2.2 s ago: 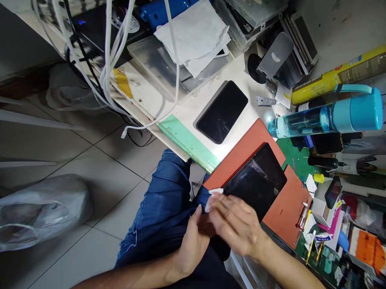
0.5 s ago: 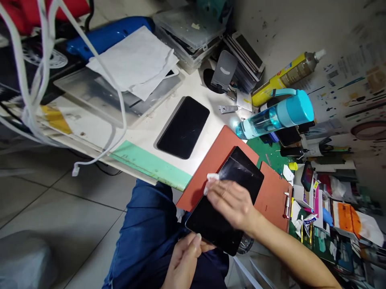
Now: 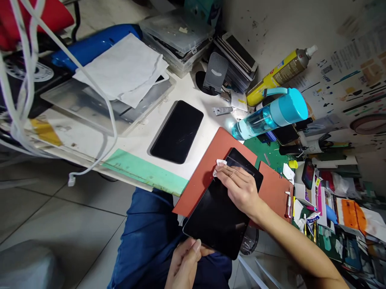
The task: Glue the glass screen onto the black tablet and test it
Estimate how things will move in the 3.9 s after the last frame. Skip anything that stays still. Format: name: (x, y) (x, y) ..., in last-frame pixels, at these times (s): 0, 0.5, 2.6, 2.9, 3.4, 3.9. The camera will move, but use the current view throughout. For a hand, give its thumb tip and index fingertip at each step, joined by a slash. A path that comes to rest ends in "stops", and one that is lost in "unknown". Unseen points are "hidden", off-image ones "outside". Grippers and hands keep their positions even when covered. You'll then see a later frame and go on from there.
black tablet: (223, 205) hidden (229, 201) (231, 200) (234, 201) (236, 201)
small white wipe: (219, 165) (172, 278) (205, 247) (225, 255) (220, 251) (245, 255)
right hand: (217, 187)/(209, 184) (194, 263)/(173, 271) (206, 270)/(200, 260) (222, 275)/(217, 265) (222, 279)/(218, 270) (239, 271)/(236, 264)

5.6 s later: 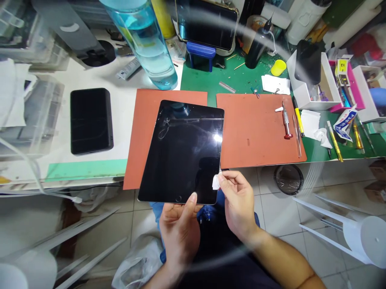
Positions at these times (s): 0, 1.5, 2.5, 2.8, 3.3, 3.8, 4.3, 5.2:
small white wipe: (217, 181) (215, 197) (222, 200) (212, 211) (226, 202) (217, 202) (218, 185) (217, 194)
left hand: (198, 195)/(186, 212) (196, 193)/(189, 191) (198, 192)/(186, 180) (197, 192)/(187, 183) (197, 193)/(186, 180) (196, 195)/(188, 196) (196, 195)/(187, 204) (194, 193)/(185, 193)
right hand: (220, 182)/(221, 182) (218, 187)/(220, 188) (222, 199)/(224, 196) (211, 207)/(216, 207) (227, 201)/(230, 197) (220, 202)/(222, 197) (222, 184)/(223, 182) (222, 183)/(219, 185)

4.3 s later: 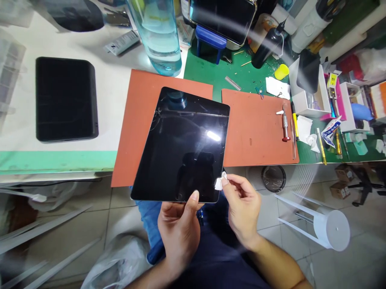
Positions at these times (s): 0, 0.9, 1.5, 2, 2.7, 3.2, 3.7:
black tablet: (183, 145) (185, 147) (185, 147) (178, 162) stops
small white wipe: (220, 182) (219, 191) (218, 186) (214, 190) (215, 173) (213, 191) (217, 171)
left hand: (199, 192)/(187, 201) (197, 190)/(184, 190) (196, 190)/(185, 189) (183, 211)/(172, 206) (187, 210)/(173, 205) (187, 209)/(175, 208) (192, 204)/(182, 195)
right hand: (224, 182)/(224, 179) (224, 181)/(220, 183) (225, 180)/(220, 183) (219, 193)/(216, 192) (218, 180)/(219, 184) (217, 179)/(219, 183) (219, 177)/(219, 179)

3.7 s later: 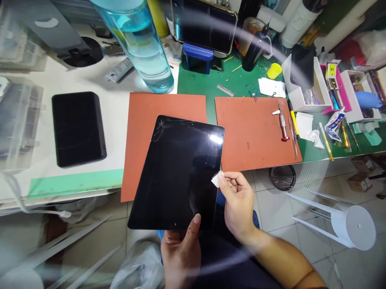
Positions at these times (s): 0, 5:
black tablet: (179, 173) (196, 184)
small white wipe: (217, 179) (238, 192)
left hand: (195, 213)/(187, 204) (210, 217)/(201, 209)
right hand: (219, 185)/(220, 187) (244, 185)/(240, 190)

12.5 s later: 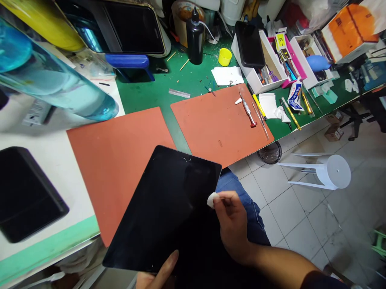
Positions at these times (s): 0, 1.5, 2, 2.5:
small white wipe: (212, 200) (217, 222) (217, 232) (220, 220)
right hand: (216, 192)/(216, 195) (219, 214)/(219, 213) (218, 221)/(220, 221) (221, 225)/(222, 223)

